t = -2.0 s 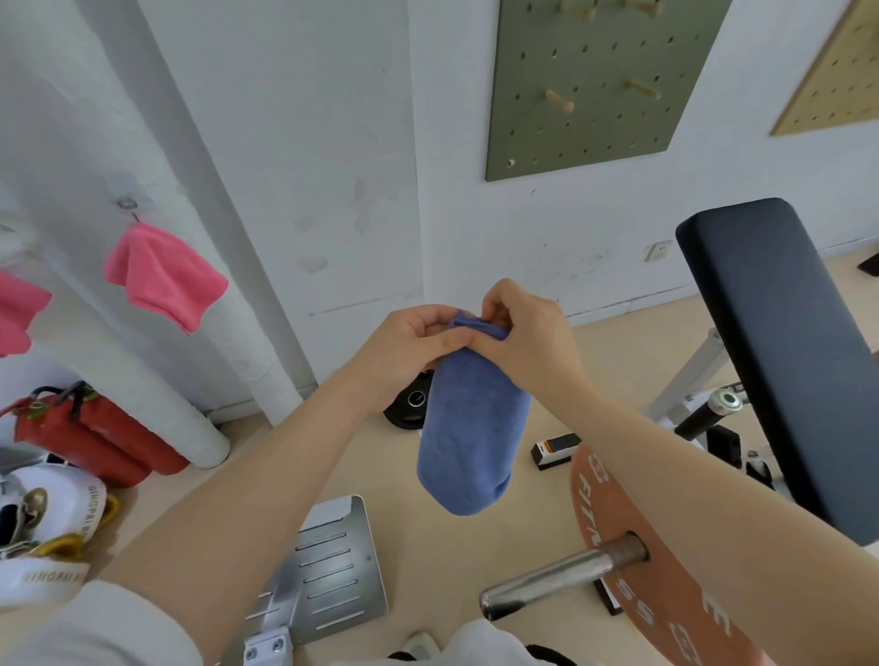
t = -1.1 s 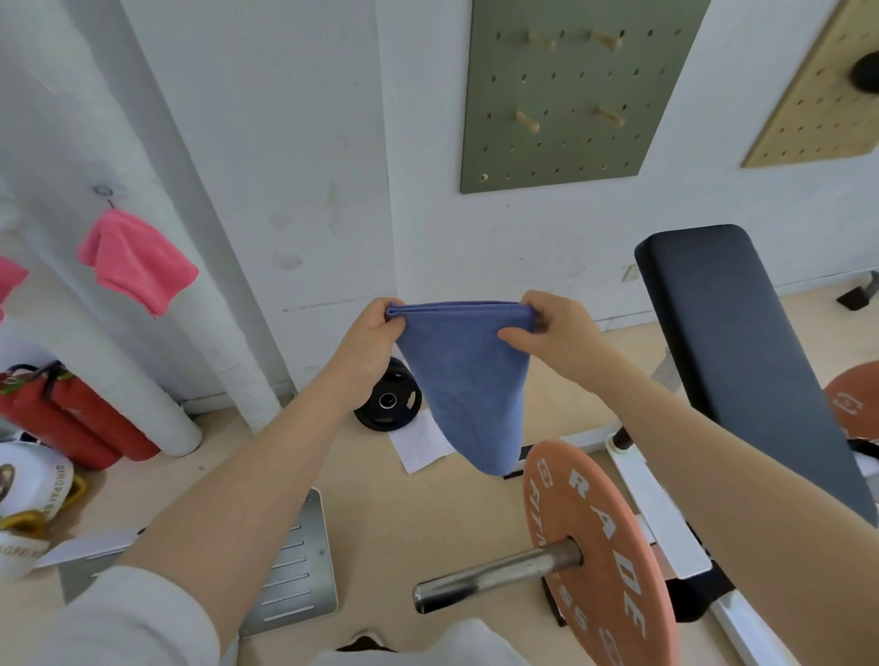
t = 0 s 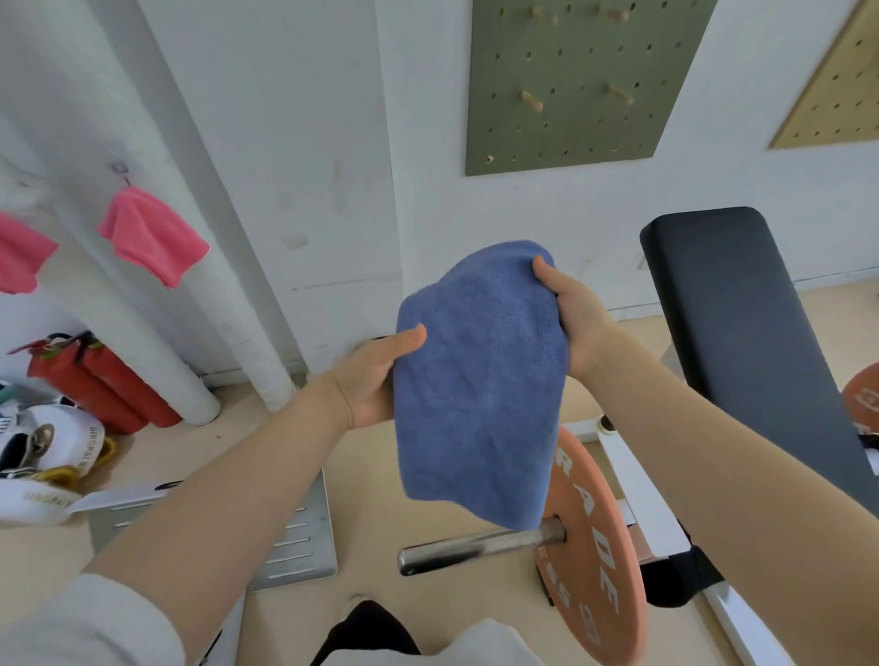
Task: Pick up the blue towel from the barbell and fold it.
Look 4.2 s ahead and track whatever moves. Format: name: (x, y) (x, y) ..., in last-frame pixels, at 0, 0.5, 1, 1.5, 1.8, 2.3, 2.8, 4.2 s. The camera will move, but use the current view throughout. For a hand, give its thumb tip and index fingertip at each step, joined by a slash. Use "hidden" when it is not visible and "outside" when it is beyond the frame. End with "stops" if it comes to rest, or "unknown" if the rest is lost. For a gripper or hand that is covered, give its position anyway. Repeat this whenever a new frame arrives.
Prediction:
blue towel: (481, 384) (428, 355) (371, 335) (271, 291) (202, 261) (106, 211) (74, 187) outside
left hand: (434, 331)/(475, 342) (390, 308)/(408, 309) (332, 297)/(347, 283) (230, 260)/(245, 258) (158, 234)/(168, 223) (45, 172)/(41, 164) (11, 168)/(36, 149) outside
right hand: (528, 258)/(495, 278) (458, 299)/(424, 336) (427, 372)/(408, 364) (311, 248)/(312, 253) (250, 214)/(237, 248) (159, 155)/(155, 173) (116, 134)/(92, 161) outside

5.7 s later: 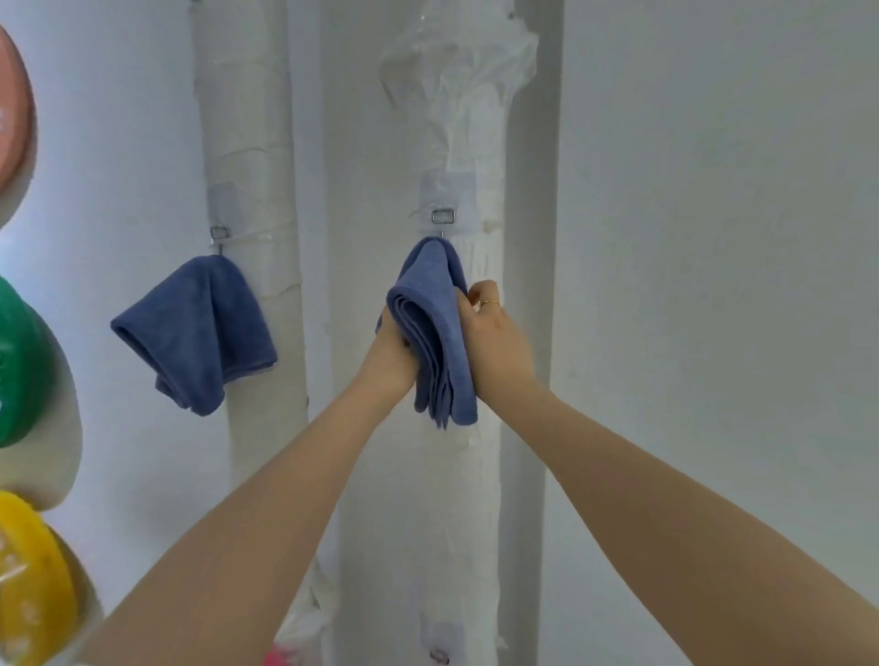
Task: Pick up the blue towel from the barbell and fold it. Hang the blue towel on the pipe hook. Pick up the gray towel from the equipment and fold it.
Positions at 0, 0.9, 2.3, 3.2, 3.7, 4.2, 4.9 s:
left hand: (418, 328)/(428, 313) outside unknown
right hand: (439, 299)/(452, 308) outside unknown

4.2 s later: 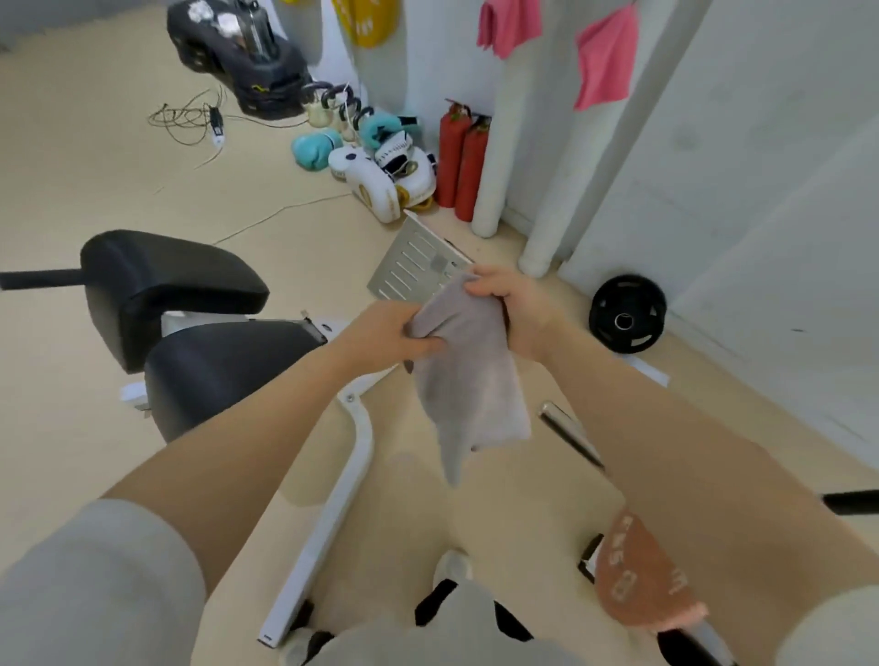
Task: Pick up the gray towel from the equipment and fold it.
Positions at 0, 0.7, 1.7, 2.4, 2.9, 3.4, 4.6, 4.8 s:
gray towel: (470, 368) (601, 338) (645, 180) (600, 180) (598, 172) (611, 135) (608, 143) (610, 129)
left hand: (445, 343)/(421, 345) (573, 262)/(577, 267) (609, 106)/(618, 94) (624, 150)/(620, 151) (594, 145)/(598, 139) (640, 92)/(651, 80) (648, 110)/(658, 115) (649, 84)/(659, 88)
right hand: (464, 294)/(458, 296) (632, 266)/(636, 273) (648, 163)/(660, 180) (631, 155)/(626, 154) (666, 141)/(666, 140) (643, 105)/(648, 84) (639, 111)/(659, 121) (639, 85)/(636, 116)

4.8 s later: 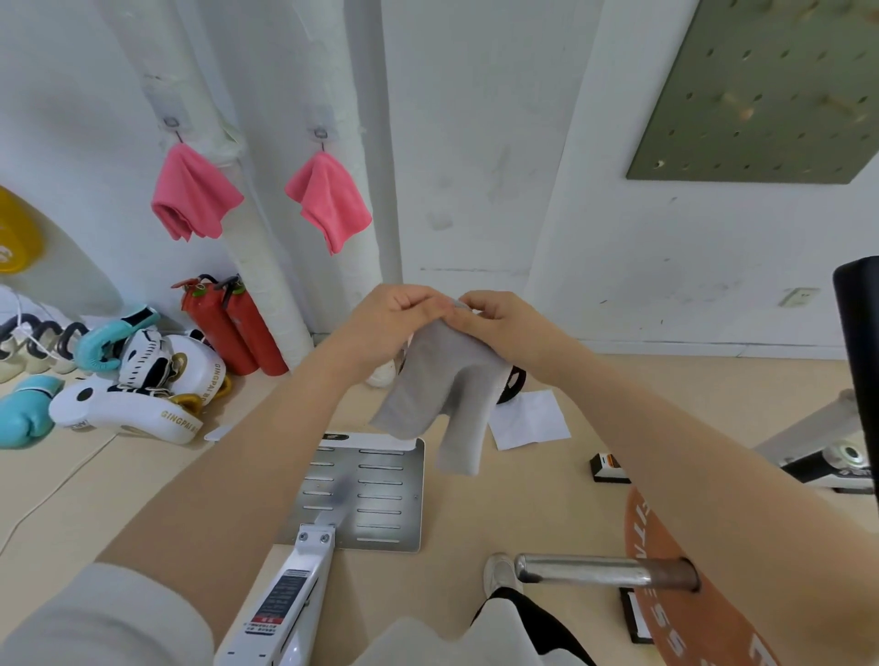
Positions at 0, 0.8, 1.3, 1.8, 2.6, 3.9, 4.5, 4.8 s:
gray towel: (446, 384) (443, 399) (451, 400) (418, 410) (471, 314) (528, 330) (489, 290) (490, 304)
left hand: (445, 301)/(465, 310) (390, 307)/(377, 321) (396, 337)/(354, 355) (336, 323)/(338, 327) (390, 271)/(401, 272) (511, 227)/(521, 225) (484, 219)/(492, 209) (440, 237)/(447, 228)
right hand: (437, 311)/(449, 328) (529, 383)/(527, 378) (544, 355)/(545, 357) (516, 377)/(533, 379) (577, 270)/(566, 276) (517, 223)/(514, 228) (519, 277)/(553, 282) (536, 251)/(554, 259)

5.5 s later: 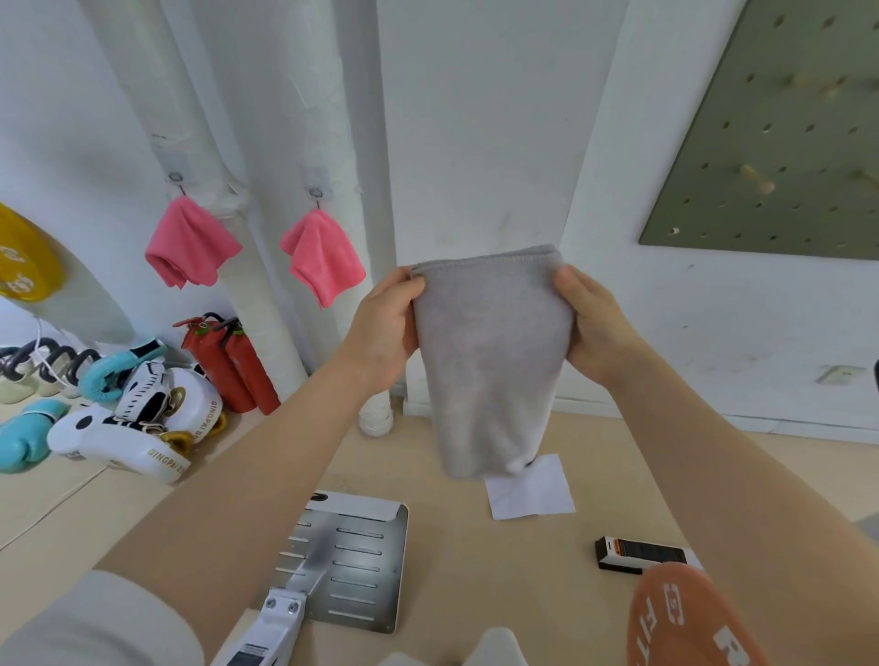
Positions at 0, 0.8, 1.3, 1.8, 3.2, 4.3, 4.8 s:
gray towel: (492, 357) (468, 387) (454, 351) (452, 353) (463, 365) (448, 300) (445, 304)
left hand: (425, 280)/(442, 273) (444, 372)/(455, 369) (380, 317)/(415, 315) (381, 320)/(415, 317) (449, 405)/(444, 360) (399, 266)/(406, 252) (415, 306)/(413, 269)
right hand: (546, 264)/(525, 259) (492, 285)/(475, 303) (537, 314)/(501, 323) (514, 339)/(520, 327) (498, 321)/(485, 300) (504, 252)/(503, 241) (488, 248)/(469, 261)

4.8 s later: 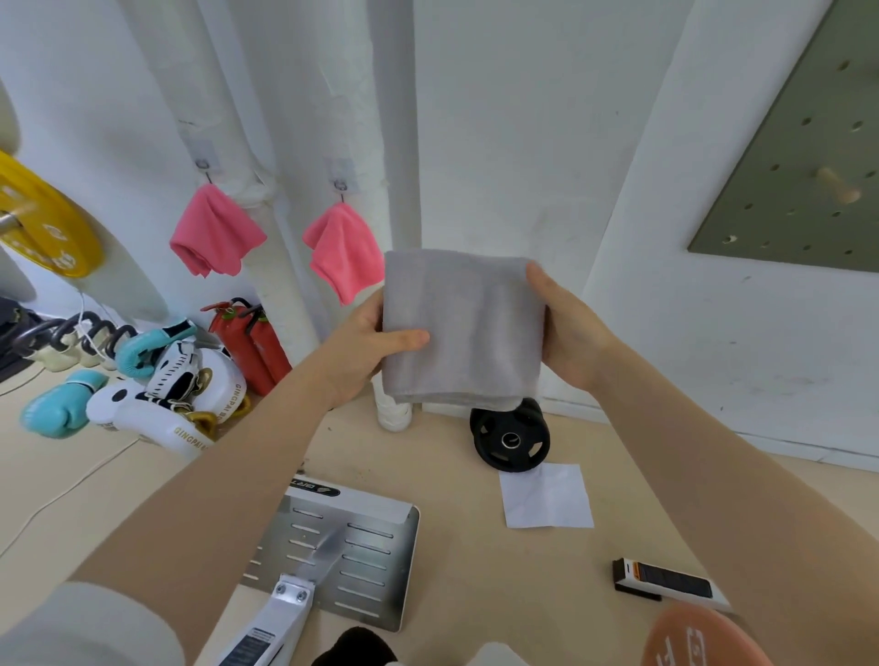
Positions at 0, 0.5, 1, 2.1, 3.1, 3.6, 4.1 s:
gray towel: (463, 327) (391, 296) (310, 278) outside outside outside outside
left hand: (428, 329)/(430, 286) (353, 251)/(347, 259) (302, 239)/(289, 241) outside outside outside outside
right hand: (516, 266)/(494, 278) (432, 256)/(426, 250) (319, 230)/(327, 236) outside outside outside outside

